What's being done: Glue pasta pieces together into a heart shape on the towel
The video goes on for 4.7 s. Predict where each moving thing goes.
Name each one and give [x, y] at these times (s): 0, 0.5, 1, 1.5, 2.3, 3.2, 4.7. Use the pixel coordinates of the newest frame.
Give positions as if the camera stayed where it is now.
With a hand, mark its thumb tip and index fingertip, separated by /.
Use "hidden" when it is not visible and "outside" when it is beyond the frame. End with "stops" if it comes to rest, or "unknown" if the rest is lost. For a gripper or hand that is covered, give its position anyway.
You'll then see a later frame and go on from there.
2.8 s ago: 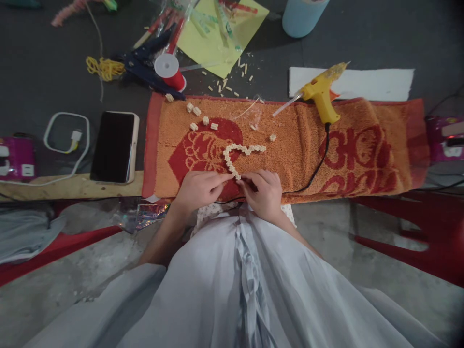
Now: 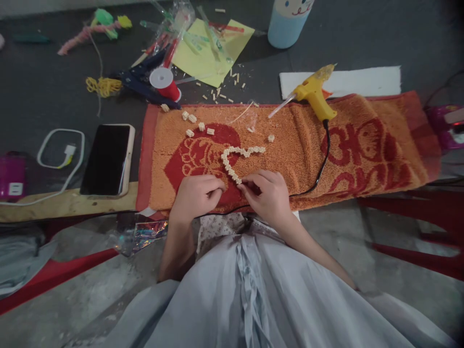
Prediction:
left hand: [216, 186]/[223, 193] [216, 186]/[224, 192] [216, 186]/[223, 192] [216, 186]/[224, 192] [217, 186]/[223, 192] [217, 186]/[224, 192] [220, 188]/[236, 184]

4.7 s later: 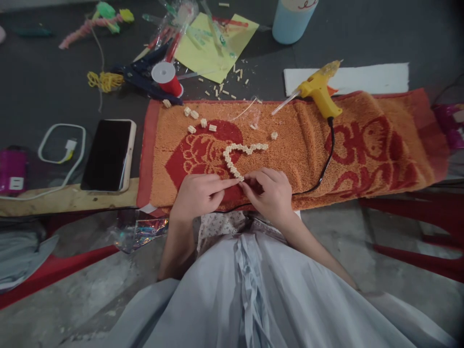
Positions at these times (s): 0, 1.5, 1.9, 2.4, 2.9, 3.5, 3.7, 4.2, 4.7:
yellow hot glue gun: [318, 88] [318, 88] [318, 88] [318, 88] [318, 85] [356, 54] [428, 30] [377, 132] [309, 189]
small ridged pasta piece: [241, 179] [242, 179] [242, 179] [242, 179] [242, 179] [242, 179] [242, 179] [241, 180] [240, 188]
left hand: [222, 185]/[238, 181] [243, 183]/[233, 191] [244, 183]/[236, 186] [242, 181]/[238, 183] [241, 181]/[237, 183] [242, 182]/[237, 183] [243, 181]/[237, 183] [243, 181]/[237, 183] [240, 192]/[238, 187]
right hand: [240, 181]/[244, 181] [318, 145]/[311, 141] [328, 116]/[341, 100] [312, 117]/[331, 104] [308, 108]/[333, 91] [347, 75]/[351, 72] [437, 40]/[385, 57] [350, 160]/[342, 157] [306, 204]/[288, 208]

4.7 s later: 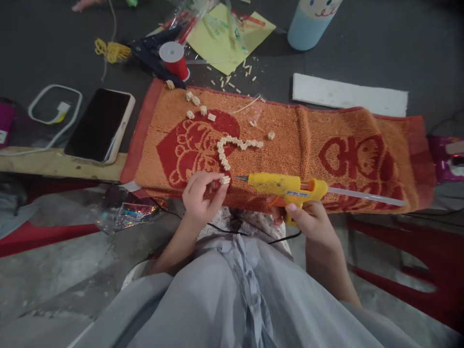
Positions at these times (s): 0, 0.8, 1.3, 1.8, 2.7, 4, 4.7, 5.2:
yellow hot glue gun: [291, 189] [290, 192] [294, 193] [291, 191] [293, 193] [294, 195] [339, 130] [318, 129]
right hand: [286, 205]/[270, 207] [284, 208]/[274, 219] [288, 208]/[277, 220] [286, 209]/[273, 217] [287, 208]/[276, 220] [289, 212]/[278, 218] [326, 151]/[345, 130] [288, 137]/[289, 114]

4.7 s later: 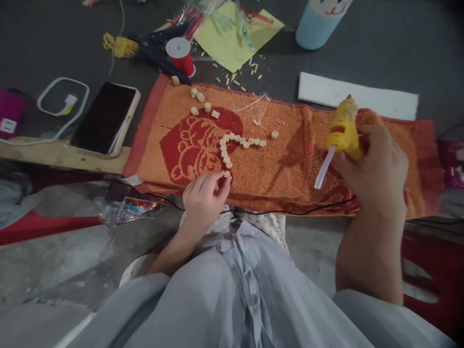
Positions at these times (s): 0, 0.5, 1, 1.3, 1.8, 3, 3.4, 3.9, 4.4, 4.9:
yellow hot glue gun: [344, 130] [319, 133] stops
left hand: [227, 179]/[224, 175] [227, 176]/[223, 175] [228, 175]/[224, 175] [229, 175]/[224, 176] [229, 175]/[225, 176] [231, 174]/[226, 177] [232, 174]/[226, 180] [220, 174]/[216, 169] [222, 166]/[234, 160] [222, 164]/[231, 167]
right hand: [330, 152]/[351, 131] [292, 135]/[294, 113] [229, 137]/[225, 131] [226, 138]/[221, 134] [224, 139]/[221, 137] [227, 140]/[223, 143] [225, 140]/[223, 143] [236, 142]/[238, 140] [223, 173]/[236, 176] [225, 171]/[233, 176]

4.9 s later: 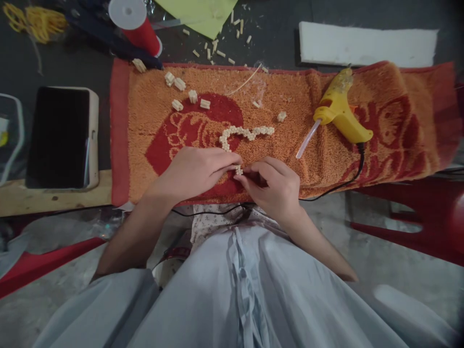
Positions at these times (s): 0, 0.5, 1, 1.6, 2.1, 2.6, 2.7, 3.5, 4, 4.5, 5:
left hand: [228, 166]/[238, 165] [228, 166]/[239, 163] [230, 165]/[238, 167] [232, 165]/[239, 165] [233, 164]/[238, 164] [230, 165]/[241, 158] [225, 166]/[235, 156] [229, 165]/[238, 163] stops

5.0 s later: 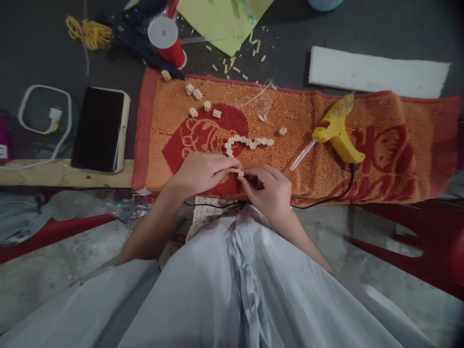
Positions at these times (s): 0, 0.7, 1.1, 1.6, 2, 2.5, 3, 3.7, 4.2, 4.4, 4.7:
left hand: [231, 168]/[238, 167] [231, 169]/[239, 166] [220, 171]/[222, 172] [228, 170]/[236, 162] [233, 167]/[239, 163] [233, 168]/[241, 162] [224, 170]/[232, 159] [225, 171]/[230, 167] [224, 172]/[232, 170] [225, 172]/[231, 170] [231, 169]/[239, 161]

